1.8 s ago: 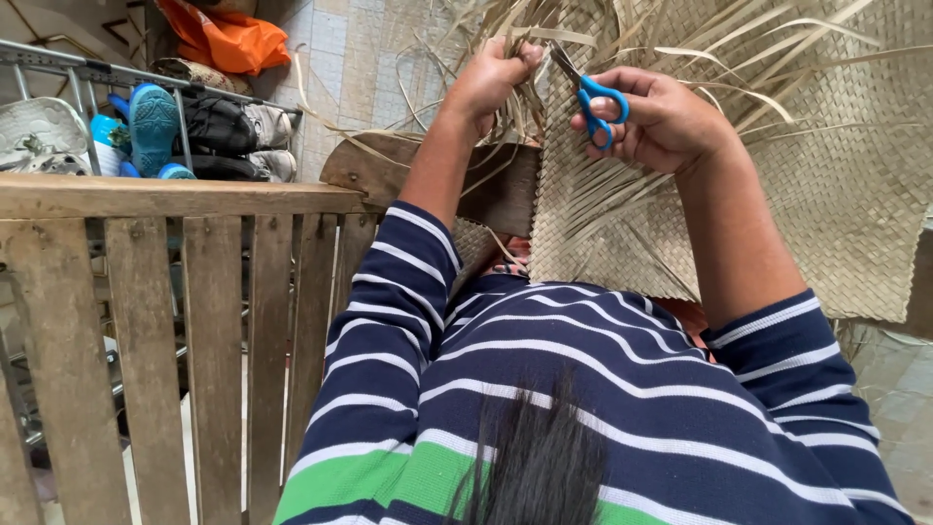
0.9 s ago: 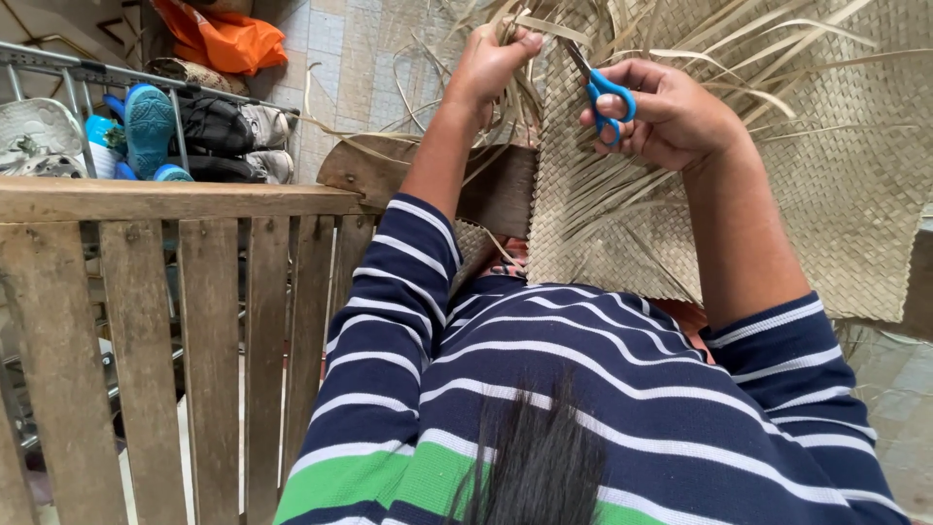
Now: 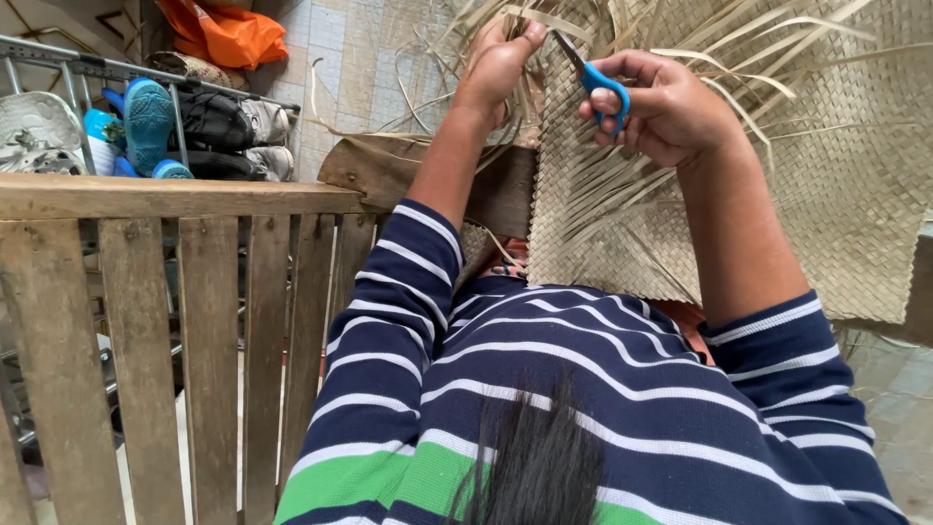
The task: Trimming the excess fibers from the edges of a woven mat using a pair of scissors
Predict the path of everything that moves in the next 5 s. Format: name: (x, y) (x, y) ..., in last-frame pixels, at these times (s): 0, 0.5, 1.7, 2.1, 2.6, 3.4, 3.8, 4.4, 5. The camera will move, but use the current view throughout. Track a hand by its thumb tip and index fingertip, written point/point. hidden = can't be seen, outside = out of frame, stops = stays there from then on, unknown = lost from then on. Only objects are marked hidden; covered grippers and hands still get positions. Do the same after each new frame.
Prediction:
blue-handled scissors: (595, 80) (689, 210) outside (833, 248) (853, 274) stops
bundle of cut straw strips: (518, 51) (517, 62) (680, 128) (753, 227) (769, 215) (746, 199) (726, 156) (733, 149) (724, 188)
left hand: (534, 28)/(540, 35) (545, 59)/(535, 62) (736, 27)/(715, 76) (826, 219)/(802, 217) (863, 190)/(845, 172) (818, 177)/(855, 109) (769, 207)/(753, 55) (738, 157)/(749, 134) (832, 214)/(880, 200)
right hand: (604, 92)/(591, 73) (694, 245)/(675, 192) (907, 357)/outside (830, 276)/(827, 254) (714, 261)/(691, 218) (669, 212)/(662, 215) (672, 184)/(659, 198) (754, 225)/(778, 180) (773, 288)/(748, 275)

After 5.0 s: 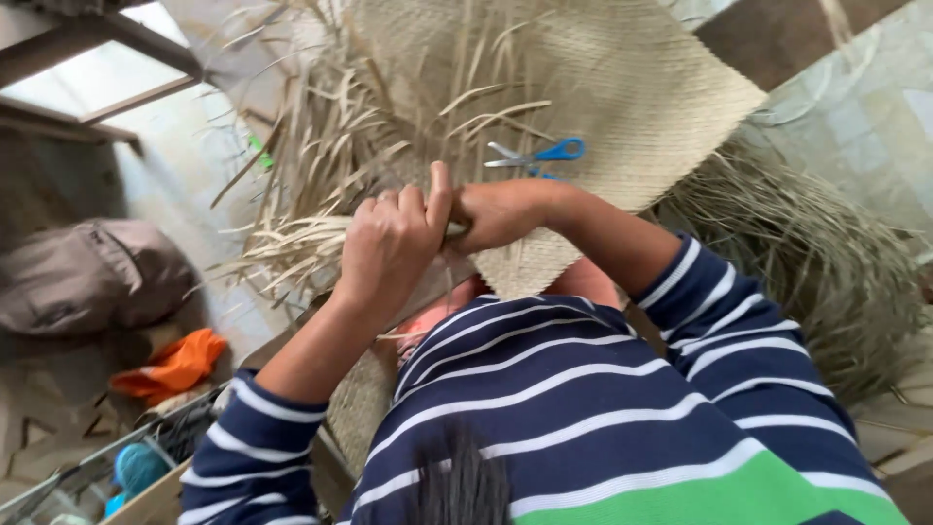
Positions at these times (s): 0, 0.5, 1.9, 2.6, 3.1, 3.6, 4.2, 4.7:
large woven straw mat: (561, 109) (561, 109) (561, 109) (495, 215) (407, 284) (412, 269) (413, 248) (413, 233)
bundle of cut straw strips: (335, 241) (407, 269) (331, 384) (365, 385) outside outside (218, 397) (234, 391)
left hand: (422, 190)/(434, 161) (453, 285)/(455, 249) (398, 339)/(390, 333) (434, 362)/(432, 365) (266, 438)/(258, 414) outside (233, 391)/(224, 393) (260, 374)/(191, 394)
right hand: (449, 257)/(451, 253) (474, 279)/(483, 263) (631, 164)/(601, 163) (442, 281)/(452, 288) (446, 327)/(391, 273) (451, 306)/(417, 265) (450, 329)/(423, 297) (450, 332)/(422, 306)

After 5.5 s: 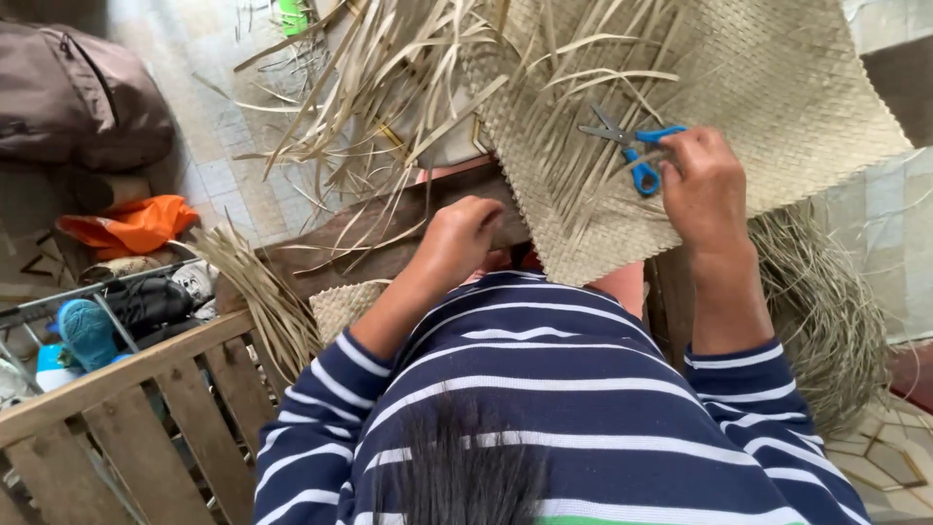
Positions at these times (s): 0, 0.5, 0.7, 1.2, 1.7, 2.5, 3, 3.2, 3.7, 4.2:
blue-handled scissors: (636, 147) (654, 156) (786, 119) (575, 135) (604, 93) (660, 215) (600, 236) (548, 229) (544, 245) (621, 182)
large woven straw mat: (685, 117) (687, 127) (692, 135) (711, 144) (712, 169) (723, 186) (723, 193) (719, 194) (712, 201) (716, 209)
left hand: (499, 224)/(502, 212) (549, 214)/(564, 193) (569, 230)/(584, 208) (626, 239)/(619, 237) (608, 282)/(609, 286) (544, 115)/(575, 97) (557, 125)/(579, 107) (535, 131)/(549, 123) (618, 123)/(643, 109) (658, 52)/(637, 75)
right hand: (658, 168)/(659, 143) (677, 171)/(668, 139) (791, 146)/(808, 93) (589, 147)/(571, 111) (635, 100)/(641, 66) (648, 240)/(655, 205) (616, 227)/(619, 211) (559, 241)/(559, 182) (559, 252)/(541, 197) (616, 207)/(599, 153)

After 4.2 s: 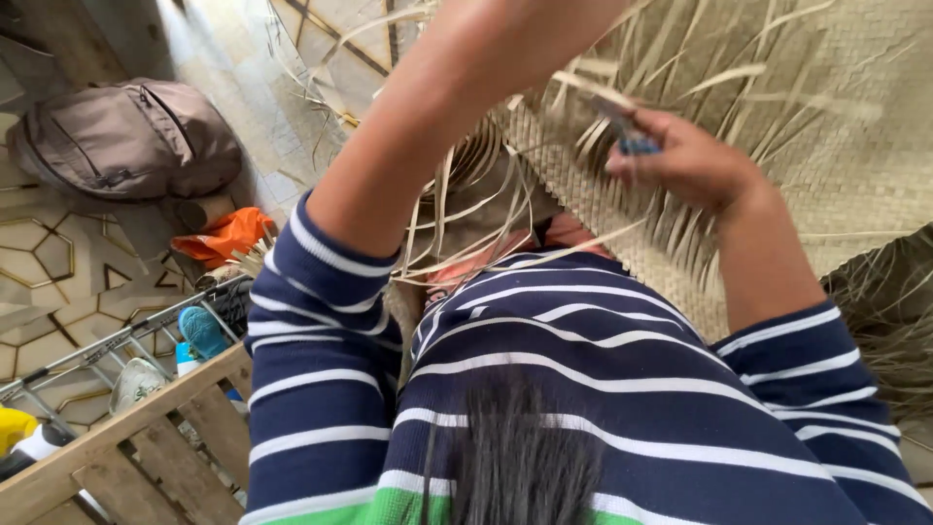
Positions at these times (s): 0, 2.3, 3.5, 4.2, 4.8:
blue-handled scissors: (627, 134) (619, 137) (630, 142) (593, 173) (573, 179)
large woven straw mat: (744, 146) (734, 207) (715, 160) (660, 158) (660, 158)
right hand: (620, 168)/(597, 106) (658, 147)/(637, 111) (671, 164)/(653, 123) (618, 196)/(607, 160) (591, 222)/(555, 174)

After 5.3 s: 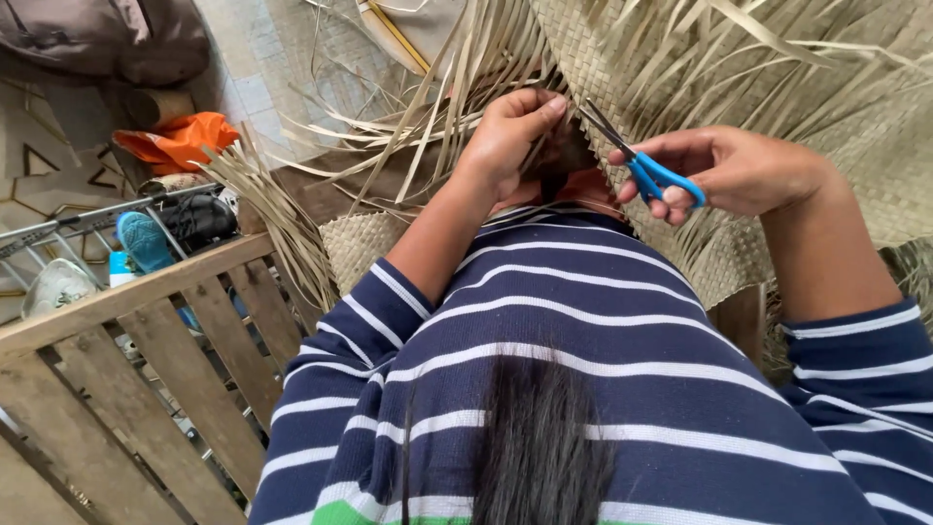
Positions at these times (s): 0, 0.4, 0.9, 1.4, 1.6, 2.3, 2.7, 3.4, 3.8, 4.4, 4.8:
blue-handled scissors: (641, 163) (639, 164) (638, 151) (672, 190) (655, 175) (640, 168) (629, 161) (657, 154) (632, 150) (624, 142) (638, 145)
left hand: (558, 105)/(568, 107) (560, 111)/(570, 98) (553, 125)/(543, 105) (566, 126)/(571, 122) (557, 134)/(560, 129) (562, 147)/(563, 142) (561, 151)/(565, 144) (530, 152)/(542, 137) (539, 127)/(548, 125) (550, 135)/(550, 134) (549, 148)/(550, 150)
right hand: (673, 195)/(621, 157) (678, 193)/(625, 163) (672, 177)/(621, 145) (696, 223)/(644, 183) (692, 210)/(636, 168) (669, 206)/(615, 163) (667, 183)/(614, 154) (690, 190)/(634, 151) (665, 170)/(618, 150) (658, 164)/(616, 145) (672, 168)/(630, 148)

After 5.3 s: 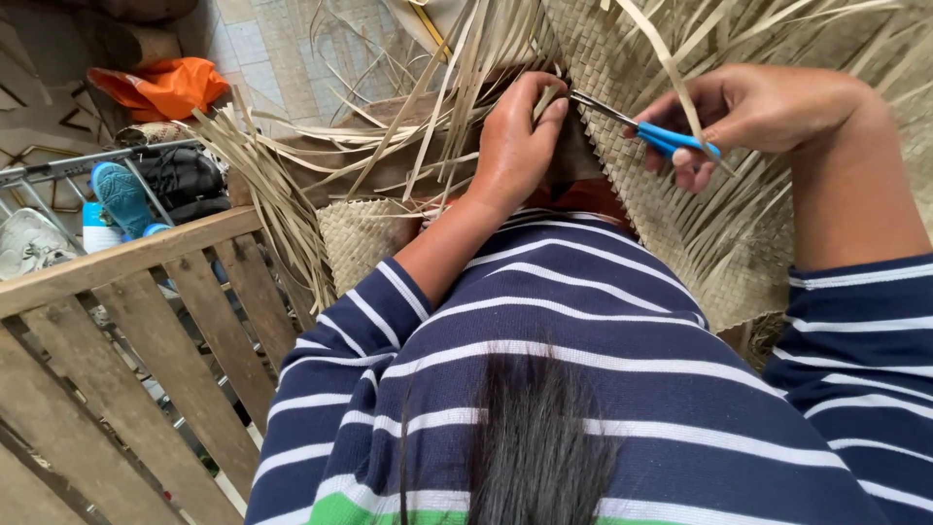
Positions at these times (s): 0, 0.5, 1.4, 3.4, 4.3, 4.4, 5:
blue-handled scissors: (649, 131) (659, 126) (648, 121) hidden hidden outside (670, 98)
large woven straw mat: (751, 153) (751, 153) (751, 153) hidden (791, 177) (788, 182) (780, 166)
left hand: (560, 108)/(558, 91) (559, 98)/(564, 102) (568, 121)/(571, 121) outside (570, 74)/(570, 77) (570, 80)/(569, 86) (564, 75)/(567, 69)

